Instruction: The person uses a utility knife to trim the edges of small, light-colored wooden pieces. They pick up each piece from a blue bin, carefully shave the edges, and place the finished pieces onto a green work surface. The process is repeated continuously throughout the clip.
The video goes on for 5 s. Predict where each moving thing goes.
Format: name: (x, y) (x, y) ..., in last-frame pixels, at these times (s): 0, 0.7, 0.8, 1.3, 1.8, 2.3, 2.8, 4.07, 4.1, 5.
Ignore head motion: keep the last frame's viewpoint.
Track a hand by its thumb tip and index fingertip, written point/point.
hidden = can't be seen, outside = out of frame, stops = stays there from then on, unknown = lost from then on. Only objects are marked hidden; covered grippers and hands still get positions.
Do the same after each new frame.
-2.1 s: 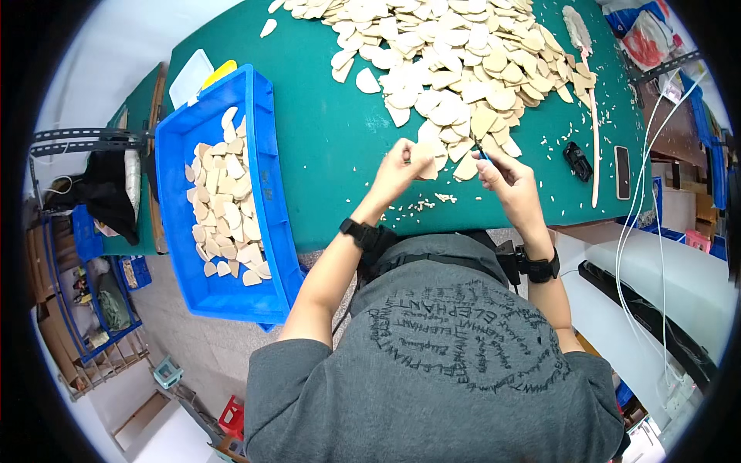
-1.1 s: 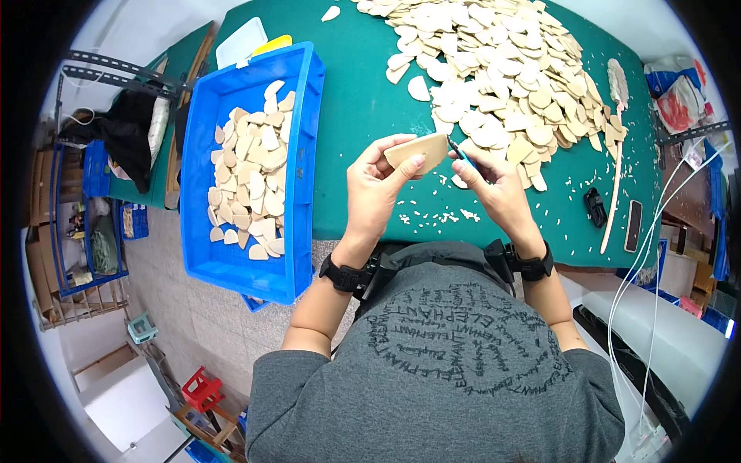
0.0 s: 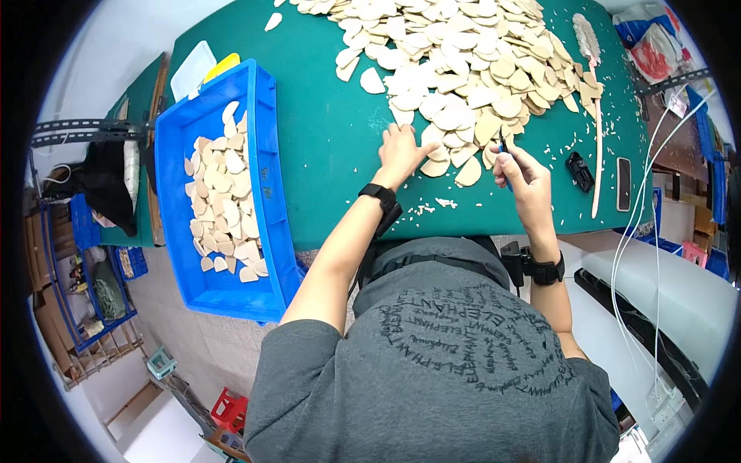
blue-handled cutting pliers: (504, 147) (447, 151) (441, 151) (426, 148) (464, 133) (511, 154) (471, 148) (426, 117) (425, 115) (430, 124)
half-round wooden piece: hidden (397, 147) (392, 149) (378, 151) (240, 162) hidden hidden hidden hidden hidden
half-round wooden piece: hidden hidden hidden hidden hidden (435, 105) (424, 144) (405, 171) (405, 173) (399, 187)
left hand: (432, 145)/(409, 133) (405, 149)/(396, 135) (401, 148)/(392, 138) (390, 151)/(375, 139) (239, 171)/(244, 155) (458, 138)/(446, 110) (431, 138)/(430, 128) (399, 158)/(411, 152) (401, 160)/(414, 154) (387, 166)/(408, 171)
right hand: (498, 158)/(490, 150) (441, 165)/(438, 152) (436, 164)/(433, 149) (422, 161)/(421, 151) (460, 144)/(452, 140) (510, 160)/(503, 153) (465, 161)/(464, 144) (417, 134)/(410, 134) (415, 132)/(408, 133) (406, 159)/(403, 140)

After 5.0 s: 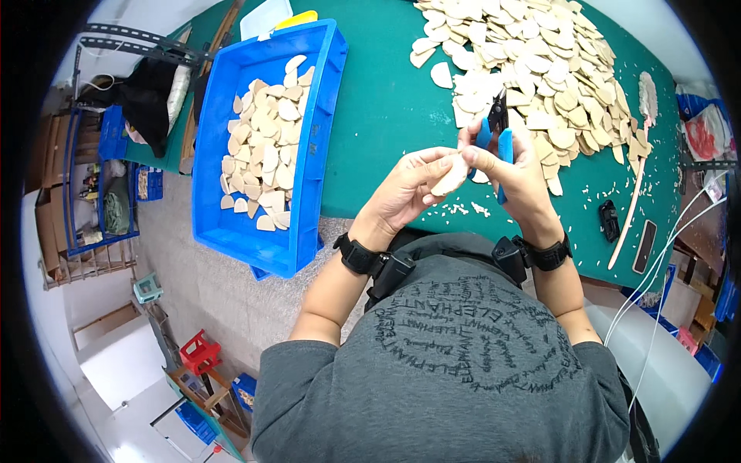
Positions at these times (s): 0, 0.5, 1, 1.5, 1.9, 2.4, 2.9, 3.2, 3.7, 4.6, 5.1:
blue-handled cutting pliers: (498, 124) (558, 137) (541, 190) (505, 157) (499, 157) (498, 156) (497, 156) (552, 169) (553, 179) (496, 155) (494, 147)
half-round wooden piece: (484, 170) (484, 170) (484, 164) (472, 144) (461, 145) (460, 140) (420, 139) hidden hidden hidden hidden
half-round wooden piece: hidden (490, 142) (490, 142) (490, 142) (490, 142) (490, 142) (490, 142) (490, 142) (498, 141) (460, 147) (404, 130)
left hand: (446, 151)/(462, 163) (276, 127)/(264, 119) (484, 175)/(475, 167) (474, 147)/(473, 129) (467, 147)/(467, 127) (466, 143)/(464, 126) (424, 138)/(421, 122) (356, 112)/(341, 104) (506, 147)/(497, 140) (460, 146)/(462, 135) (397, 128)/(394, 113)
right hand: (468, 147)/(469, 131) (541, 138)/(537, 131) (544, 185)/(531, 181) (498, 168)/(494, 151) (486, 168)/(487, 150) (484, 163)/(487, 152) (487, 161)/(482, 154) (543, 168)/(537, 160) (550, 185)/(543, 178) (483, 165)/(485, 154) (482, 151)/(479, 146)

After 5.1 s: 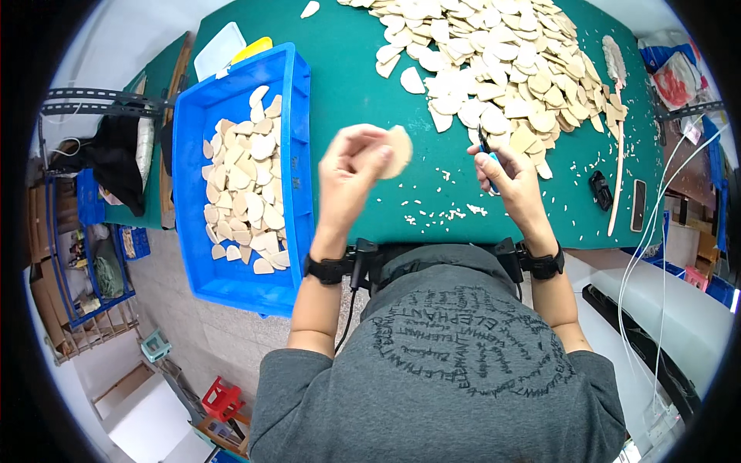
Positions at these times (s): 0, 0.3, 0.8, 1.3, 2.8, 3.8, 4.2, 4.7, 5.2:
blue-handled cutting pliers: (487, 152) (521, 158) (553, 166) (525, 143) (521, 144) (535, 154) (524, 143) (520, 144) (527, 138)
half-round wooden piece: hidden (475, 111) (473, 111) (514, 138) (478, 141) hidden hidden hidden hidden
left hand: (386, 150)/(379, 134) (330, 113)/(316, 106) (472, 123)/(461, 110) (499, 138)/(493, 114) (455, 137)/(452, 123) (472, 126)/(468, 125) (487, 134)/(479, 121) (480, 133)/(471, 122) (330, 122)/(305, 123)
right hand: (477, 158)/(471, 152) (514, 162)/(506, 156) (546, 173)/(539, 168) (522, 155)/(511, 148) (516, 154)/(506, 148) (527, 158)/(524, 149) (517, 151)/(513, 141) (514, 150)/(508, 140) (522, 143)/(514, 137)

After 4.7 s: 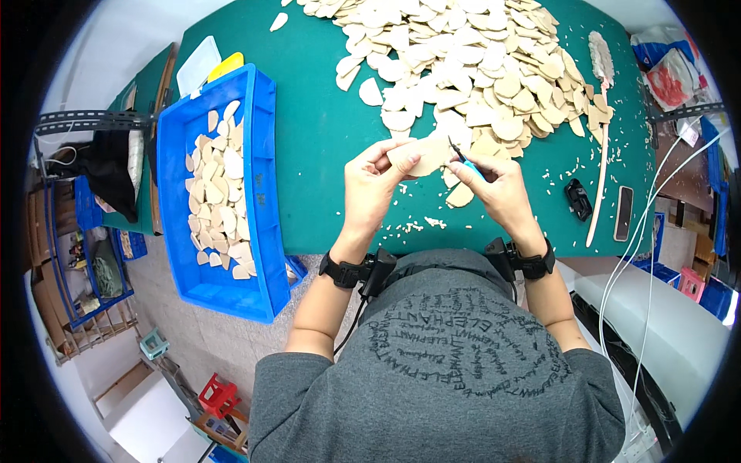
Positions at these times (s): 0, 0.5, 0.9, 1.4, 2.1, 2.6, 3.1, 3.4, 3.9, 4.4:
blue-handled cutting pliers: (465, 161) (478, 152) (486, 154) (463, 146) (469, 152) (458, 151) (471, 146) (485, 154) (473, 149) (475, 156)
half-round wooden piece: (398, 119) (398, 119) (402, 110) (419, 124) (422, 146) (388, 146) hidden hidden hidden hidden
half-round wooden piece: hidden (402, 120) (402, 120) (402, 120) (402, 120) (402, 120) (402, 120) (406, 114) (437, 120) (443, 150)
left hand: (415, 154)/(411, 141) (286, 143)/(266, 143) (405, 128)/(397, 114) (416, 144)/(411, 131) (421, 154)/(411, 140) (391, 152)/(383, 139) (404, 137)/(385, 119) (410, 137)/(395, 120) (429, 145)/(433, 144) (433, 156)/(434, 150)
right hand: (455, 169)/(455, 157) (470, 159)/(465, 151) (474, 162)/(473, 153) (451, 157)/(452, 144) (455, 165)/(456, 146) (445, 161)/(445, 148) (463, 157)/(462, 143) (474, 159)/(473, 151) (461, 159)/(465, 144) (462, 167)/(465, 149)

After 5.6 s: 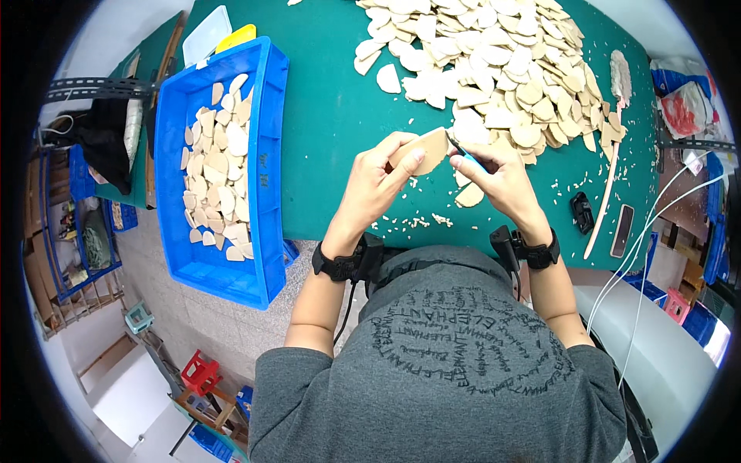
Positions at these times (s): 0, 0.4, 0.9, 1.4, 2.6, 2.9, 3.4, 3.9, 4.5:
blue-handled cutting pliers: (465, 153) (464, 158) (462, 162) (463, 163) (459, 145) (453, 145) (427, 187) (426, 187) (434, 184)
half-round wooden piece: (421, 153) (421, 162) (418, 176) (419, 178) (402, 217) (387, 221) (314, 225) (304, 223) (317, 235)
left hand: (424, 152)/(422, 147) (420, 156)/(421, 154) (420, 162)/(419, 153) (422, 162)/(418, 154) (399, 177)/(414, 187) (393, 182)/(414, 190) (361, 183)/(374, 172) (361, 189)/(368, 173) (357, 184)/(373, 177)
right hand: (454, 163)/(455, 158) (455, 167)/(448, 162) (452, 171)/(449, 164) (452, 171)/(450, 162) (426, 175)/(430, 155) (422, 165)/(422, 151) (410, 201)/(412, 168) (419, 199)/(417, 167) (426, 197)/(422, 164)

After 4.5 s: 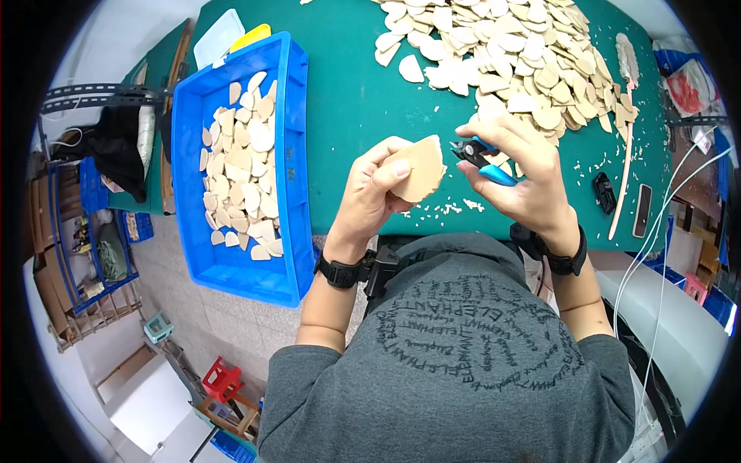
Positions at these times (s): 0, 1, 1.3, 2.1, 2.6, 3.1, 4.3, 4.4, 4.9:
blue-handled cutting pliers: (479, 156) (508, 146) (472, 140) (481, 174) (486, 170) (476, 146) (485, 159) (496, 159) (567, 216)
half-round wooden piece: (417, 169) (422, 173) (431, 190) (423, 182) (421, 182) (431, 190) hidden hidden hidden
left hand: (404, 158)/(415, 154) (413, 159)/(424, 164) (422, 170)/(440, 173) (412, 169)/(425, 161) (413, 177)/(420, 165) (413, 173)/(437, 177) (250, 145)/(219, 137) (317, 95)/(284, 73) outside
right hand: (471, 170)/(468, 136) (475, 166)/(477, 136) (450, 168)/(441, 161) (461, 201)/(464, 156) (472, 184)/(476, 147) (452, 179)/(448, 155) (490, 150)/(463, 147) (495, 156)/(477, 146) (562, 210)/(561, 201)

